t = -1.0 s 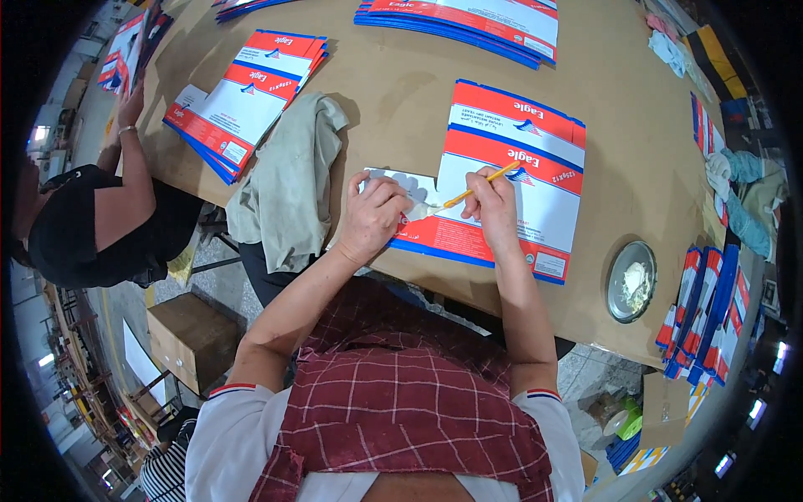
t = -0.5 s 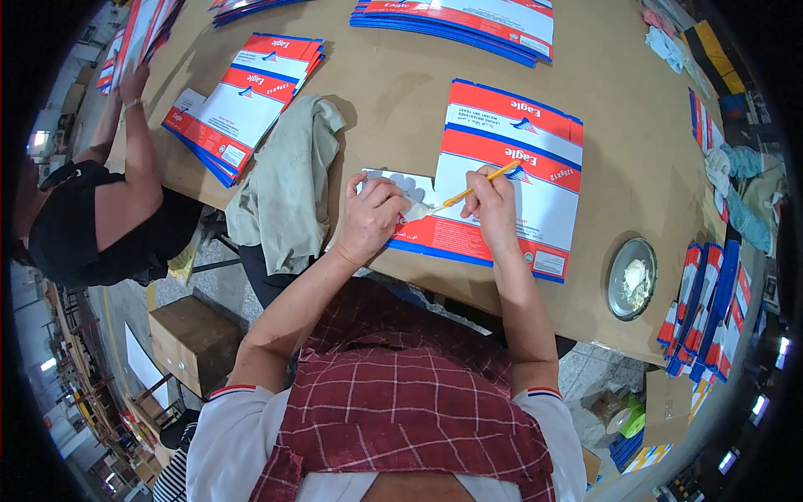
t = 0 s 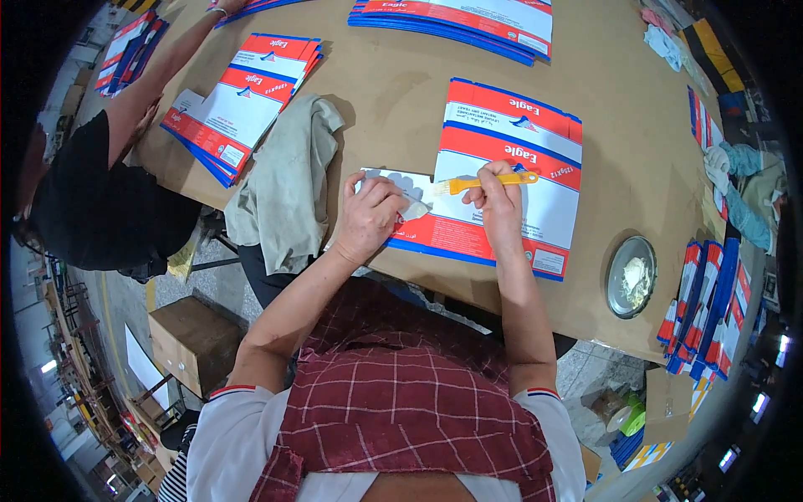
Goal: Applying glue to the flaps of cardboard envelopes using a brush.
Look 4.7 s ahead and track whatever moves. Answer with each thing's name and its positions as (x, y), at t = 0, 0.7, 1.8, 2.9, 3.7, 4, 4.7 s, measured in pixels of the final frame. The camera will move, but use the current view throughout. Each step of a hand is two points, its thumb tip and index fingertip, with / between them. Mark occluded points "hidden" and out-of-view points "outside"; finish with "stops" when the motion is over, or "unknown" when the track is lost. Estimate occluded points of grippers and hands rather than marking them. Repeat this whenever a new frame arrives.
yellow glue brush: (483, 183) (474, 189) (481, 188) (510, 179) (510, 169) (515, 172) (551, 250)
flat red, white and blue Eagle carton: (477, 6) (477, 6) (477, 6) (477, 6) (477, 6) (477, 6) (496, 50)
left hand: (391, 207)/(401, 204) (392, 207)/(400, 205) (391, 207)/(400, 203) (391, 203)/(404, 186) (433, 195)/(435, 159) (440, 49)/(433, 6) (441, 106)/(450, 72)
right hand: (487, 169)/(481, 182) (472, 177)/(467, 186) (483, 175)/(476, 187) (529, 169)/(519, 173) (533, 163)/(526, 164) (537, 165)/(529, 171) (582, 222)/(567, 229)

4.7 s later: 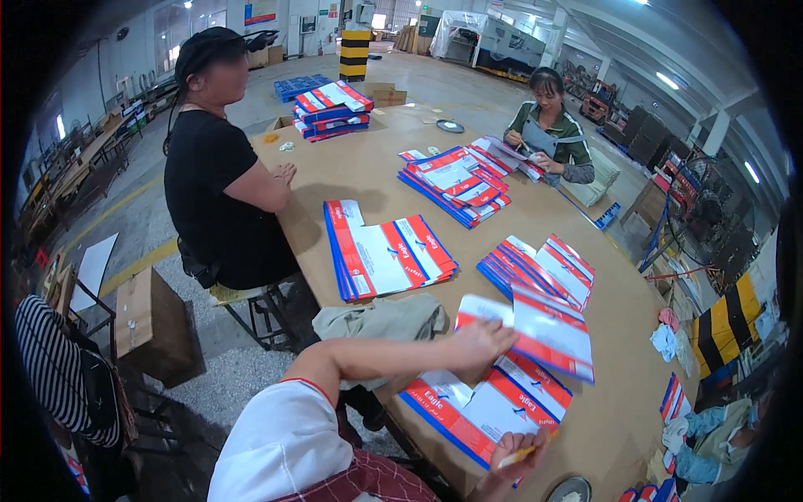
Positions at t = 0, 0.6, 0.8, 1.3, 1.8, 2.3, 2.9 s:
yellow glue brush: (521, 454) (509, 442) (521, 437) (531, 429) (520, 442) (520, 431) (500, 414)
flat red, white and blue Eagle carton: (542, 329) (519, 409) (533, 414) (521, 408) (502, 403) (503, 393) (498, 408)
left hand: (497, 350)/(514, 333) (439, 433)/(457, 424) (453, 427)/(471, 418) (455, 421)/(465, 415) (440, 418)/(449, 402) (438, 379)/(449, 370) (427, 386)/(456, 370)
right hand: (547, 442)/(536, 444) (528, 438)/(520, 438) (539, 435)/(530, 436) (550, 427)/(540, 426) (531, 439)/(530, 432) (535, 429)/(527, 431) (510, 415)/(508, 414)

